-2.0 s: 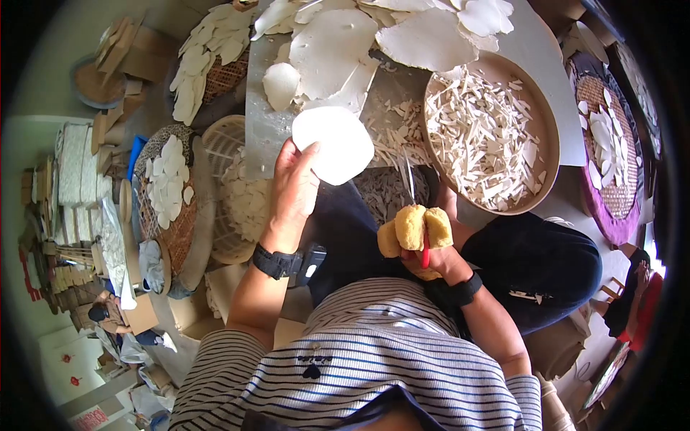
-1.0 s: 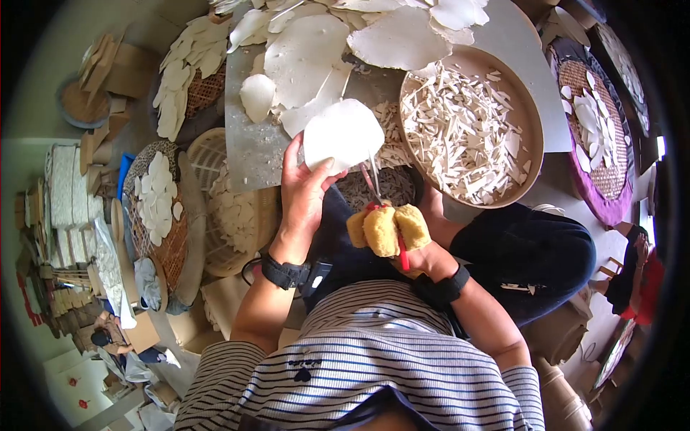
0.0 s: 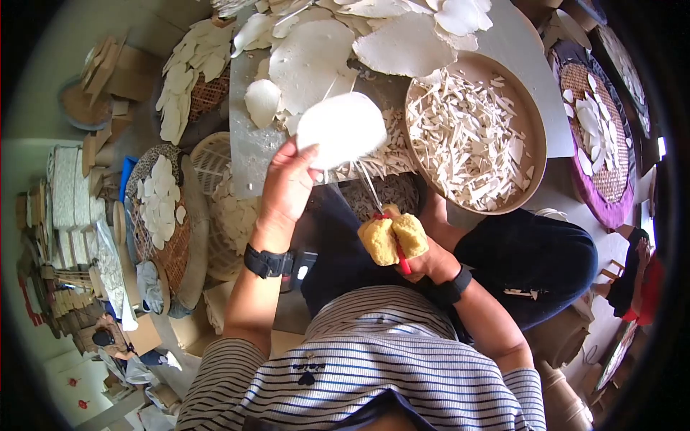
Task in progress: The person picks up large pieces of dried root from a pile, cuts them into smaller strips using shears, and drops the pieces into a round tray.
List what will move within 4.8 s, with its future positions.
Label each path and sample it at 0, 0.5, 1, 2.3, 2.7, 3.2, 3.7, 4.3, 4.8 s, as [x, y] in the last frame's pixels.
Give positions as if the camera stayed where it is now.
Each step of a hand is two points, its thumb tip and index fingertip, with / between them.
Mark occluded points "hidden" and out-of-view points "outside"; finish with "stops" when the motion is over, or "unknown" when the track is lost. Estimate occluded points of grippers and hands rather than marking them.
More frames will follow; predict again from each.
shears with yellow padded red handles: [385, 219] [376, 214] [379, 211] [384, 291] [371, 289] [380, 255] [368, 258] [375, 242] [384, 225]
rounded squarish white root slice: [341, 130] [346, 149] [344, 149] [374, 147] [336, 128] [270, 213] [305, 204] [315, 182] [307, 189]
left hand: [313, 147]/[317, 131] [333, 170]/[342, 173] [337, 167]/[344, 167] [381, 169]/[365, 128] [326, 144]/[326, 132] [271, 228]/[267, 210] [304, 218]/[290, 191] [307, 192]/[310, 174] [300, 200]/[299, 187]
right hand: [387, 220]/[374, 225] [370, 238]/[361, 225] [376, 219]/[364, 215] [388, 309]/[385, 289] [379, 301]/[371, 283] [378, 283]/[367, 258] [364, 281]/[364, 266] [370, 259]/[368, 246] [375, 275]/[368, 238]

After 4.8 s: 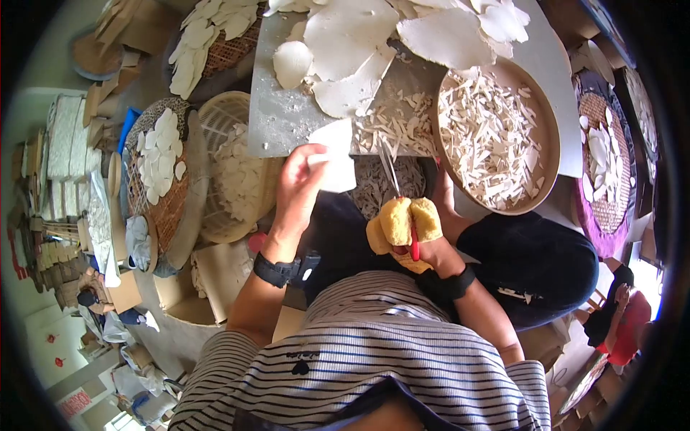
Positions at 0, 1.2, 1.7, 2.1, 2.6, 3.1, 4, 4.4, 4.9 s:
shears with yellow padded red handles: [400, 205] [407, 190] [410, 193] [408, 194] [406, 192] [407, 191] [402, 197] [404, 198] [410, 196]
small round white root slice: [292, 64] [359, 124] [377, 148] [370, 149] [370, 156] [374, 160] [362, 148] [365, 159] [369, 164]
left hand: [325, 165]/[325, 152] [354, 140]/[332, 111] [372, 164]/[350, 133] [373, 158]/[354, 128] [371, 160]/[363, 133] [375, 166]/[373, 136] [361, 154]/[349, 119] [366, 161]/[361, 129] [368, 164]/[365, 133]
right hand: [385, 253]/[382, 215] [392, 218]/[389, 192] [401, 202]/[392, 194] [396, 206]/[393, 199] [397, 203]/[391, 202] [393, 212]/[388, 200] [387, 217]/[383, 201] [396, 207]/[383, 204] [397, 214]/[388, 202]

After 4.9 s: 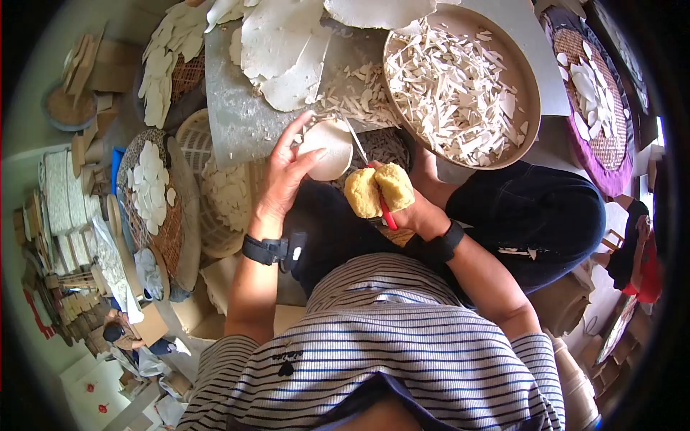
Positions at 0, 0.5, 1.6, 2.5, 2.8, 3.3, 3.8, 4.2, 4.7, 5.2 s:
shears with yellow padded red handles: [372, 172] [373, 176] [368, 181] [369, 173] [370, 176] [367, 182] [366, 187] [364, 193] [369, 195] [365, 185]
small round white root slice: [326, 149] [322, 140] [312, 139] [326, 154] [318, 148] [314, 153] hidden hidden hidden hidden
large oval white root slice: [378, 10] [378, 10] [378, 10] [378, 10] [378, 10] [378, 10] [378, 10] [378, 10] outside outside
left hand: [319, 149]/[312, 119] [315, 143]/[308, 120] [311, 139]/[298, 119] [324, 156]/[318, 123] [314, 152]/[298, 124] [310, 152]/[306, 125] [142, 194]/[136, 184] [262, 93]/[254, 96] [359, 22]/[370, 18] [369, 4]/outside
right hand: [362, 194]/[349, 184] [359, 202]/[349, 189] [366, 187]/[355, 191] [358, 203]/[348, 193] [361, 200]/[350, 192] [359, 211]/[359, 198] [366, 215]/[359, 200] [361, 214]/[359, 205] [362, 204]/[350, 195] [361, 199]/[352, 192]

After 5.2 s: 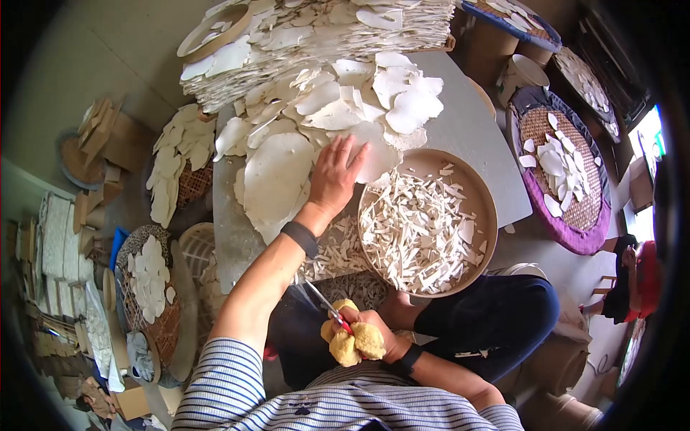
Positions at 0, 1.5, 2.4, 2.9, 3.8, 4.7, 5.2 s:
shears with yellow padded red handles: [342, 321] [337, 329] [386, 288] [385, 301] [399, 299] [397, 298] [395, 304]
large oval white root slice: [367, 151] [276, 185] [329, 258] [325, 241] [346, 237] [350, 245] [350, 274]
left hand: [347, 168]/[366, 144] [289, 206]/[276, 183] [323, 287]/[289, 264] [318, 259]/[281, 239] [346, 256]/[312, 222] [352, 268]/[327, 222] [350, 290]/[336, 241]
right hand: [338, 332]/[332, 326] [334, 336]/[337, 334] [401, 283]/[380, 286] [394, 297]/[384, 300] [394, 307]/[390, 299] [399, 295]/[391, 296] [404, 296]/[389, 297]

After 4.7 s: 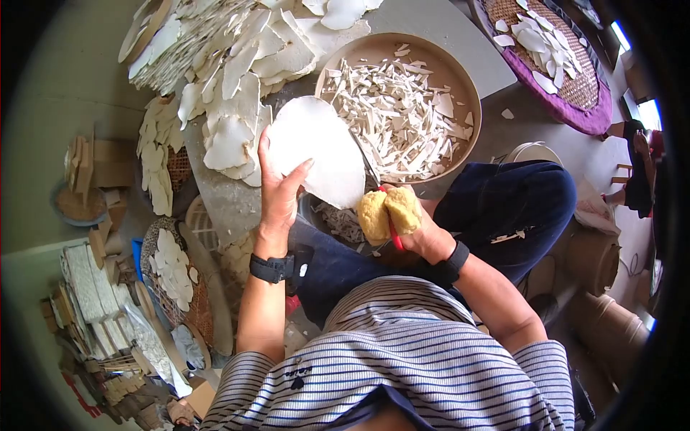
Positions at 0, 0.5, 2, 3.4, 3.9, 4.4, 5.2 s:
shears with yellow padded red handles: [384, 192] [382, 198] [392, 203] [395, 193] [396, 197] [395, 195] [393, 203]
large oval white root slice: [317, 150] [325, 181] [329, 206] [322, 160] [326, 168] [330, 169] [322, 158]
left hand: [311, 165]/[276, 129] [317, 189]/[291, 145] [317, 208]/[318, 154] [307, 174]/[281, 155] [309, 176]/[290, 151] [321, 176]/[294, 146] [309, 165]/[283, 141]
right hand: [385, 188]/[376, 191] [388, 186]/[373, 193] [381, 226]/[376, 213] [390, 199]/[383, 200] [384, 206]/[384, 204] [401, 189]/[392, 197] [395, 192]/[391, 193]

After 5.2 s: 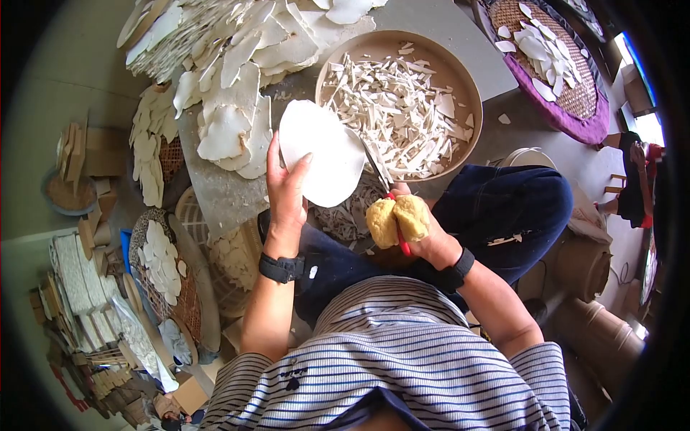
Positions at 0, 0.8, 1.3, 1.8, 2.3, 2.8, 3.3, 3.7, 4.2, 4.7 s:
shears with yellow padded red handles: [391, 200] [389, 199] [382, 209] [347, 225] [349, 228] [341, 213] [344, 215] [342, 220] [339, 231] [340, 236]
large oval white root slice: [321, 152] [316, 201] [272, 224] hidden hidden hidden hidden hidden hidden hidden
irregular brown-edged white root slice: [223, 134] [223, 134] [223, 134] [224, 134] [206, 145] [279, 183] [285, 184] [279, 187] [257, 181] [264, 185]
left hand: [309, 158]/[282, 133] [307, 192]/[316, 153] [255, 207]/[264, 170] [218, 167]/[209, 150] [187, 161]/[187, 149] [255, 202]/[242, 178] [260, 202]/[251, 176] [255, 204]/[256, 181] [231, 195]/[237, 195] [231, 194]/[232, 186]
right hand: [394, 190]/[390, 190] [394, 193]/[389, 191] [378, 209]/[372, 212] [350, 245]/[344, 233] [351, 247]/[346, 233] [344, 240]/[334, 213] [342, 248]/[334, 215] [345, 223]/[332, 225] [347, 229]/[334, 230] [352, 252]/[335, 229]

